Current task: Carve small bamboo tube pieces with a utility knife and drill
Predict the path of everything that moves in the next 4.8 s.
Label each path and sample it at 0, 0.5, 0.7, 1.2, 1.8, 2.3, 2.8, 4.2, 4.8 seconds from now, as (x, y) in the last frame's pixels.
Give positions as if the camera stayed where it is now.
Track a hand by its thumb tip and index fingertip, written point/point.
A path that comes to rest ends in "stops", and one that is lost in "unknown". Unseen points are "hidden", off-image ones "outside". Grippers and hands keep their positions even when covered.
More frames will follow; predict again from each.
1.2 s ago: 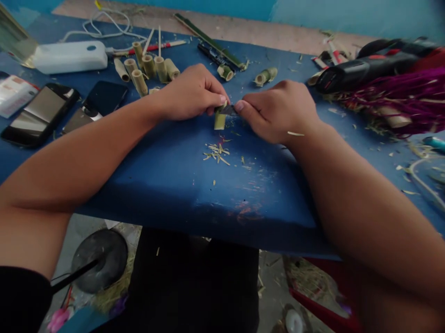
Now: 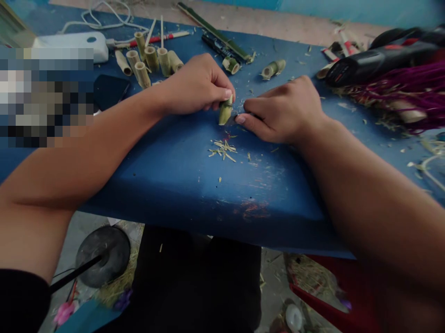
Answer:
red utility knife: (235, 118) (234, 104) (231, 125) (234, 107) (235, 104) (239, 101) (230, 123) (236, 109) (237, 114)
right hand: (232, 115)/(248, 120) (234, 105)/(252, 116) (231, 119)/(249, 125) (235, 107)/(249, 119) (233, 104)/(247, 116) (239, 100)/(254, 113) (229, 120)/(245, 123) (233, 109)/(249, 118) (232, 115)/(255, 122)

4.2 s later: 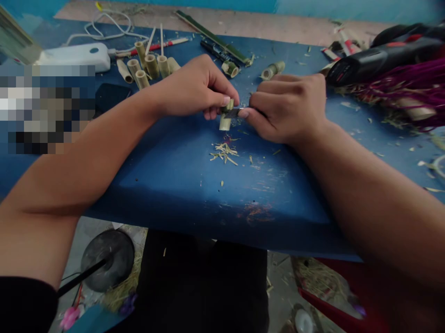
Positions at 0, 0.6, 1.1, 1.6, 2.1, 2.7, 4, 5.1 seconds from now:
red utility knife: (236, 113) (237, 117) (229, 130) (227, 130) (227, 131) (227, 131) (231, 131) (231, 124)
left hand: (219, 104)/(237, 107) (222, 103)/(239, 106) (219, 102)/(237, 107) (218, 101)/(232, 106) (218, 101)/(233, 107) (218, 102)/(234, 107) (225, 101)/(226, 114) (224, 105)/(232, 110)
right hand: (233, 113)/(249, 120) (232, 119)/(256, 124) (227, 127)/(245, 129) (228, 127)/(245, 129) (228, 127)/(241, 129) (230, 122)/(238, 126) (232, 124)/(246, 130) (231, 119)/(246, 125)

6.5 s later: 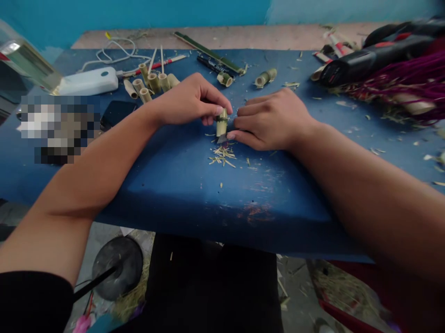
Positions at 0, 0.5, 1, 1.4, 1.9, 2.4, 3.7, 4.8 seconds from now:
red utility knife: (225, 138) (229, 119) (228, 121) (228, 128) (228, 120) (226, 127) (223, 128) (223, 130)
left hand: (224, 117)/(230, 117) (224, 119)/(231, 117) (222, 119)/(231, 116) (221, 121)/(230, 119) (221, 123)/(232, 117) (220, 122)/(229, 118) (217, 125)/(227, 119) (212, 118)/(220, 115)
right hand: (225, 132)/(238, 132) (227, 122)/(240, 125) (229, 119)/(241, 123) (226, 127)/(238, 129) (226, 121)/(238, 123) (224, 126)/(236, 127) stops

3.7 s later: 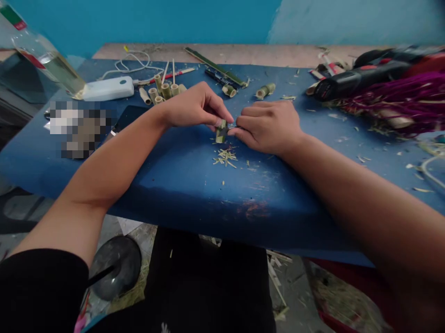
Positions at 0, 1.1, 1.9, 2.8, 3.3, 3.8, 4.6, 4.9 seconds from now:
short green bamboo tube: (221, 132) (220, 130) (219, 117) stops
red utility knife: (227, 132) (227, 135) (256, 128) stops
dark blue smartphone: (129, 117) (129, 117) (129, 117) (108, 128) (125, 129) (129, 132) stops
left hand: (222, 129)/(230, 125) (217, 124)/(225, 121) (203, 92)/(197, 44) (144, 123)/(113, 89) (131, 137)/(117, 125) (135, 80)/(120, 70) (61, 133)/(102, 127) (98, 140)/(119, 136)
right hand: (227, 133)/(235, 131) (226, 133)/(238, 132) (280, 100)/(292, 99) (276, 92)/(273, 70) (274, 94)/(270, 78) (262, 102)/(255, 91) (258, 107)/(248, 105) (250, 114)/(243, 113)

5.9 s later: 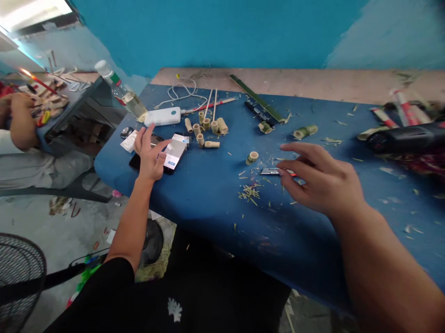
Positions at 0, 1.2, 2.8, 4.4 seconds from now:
left hand: (165, 155)/(169, 142) (168, 157)/(174, 146) (180, 162)/(175, 153) (161, 160)/(166, 143)
right hand: (282, 170)/(276, 171) (279, 170)/(276, 171) (275, 172)/(274, 174) outside

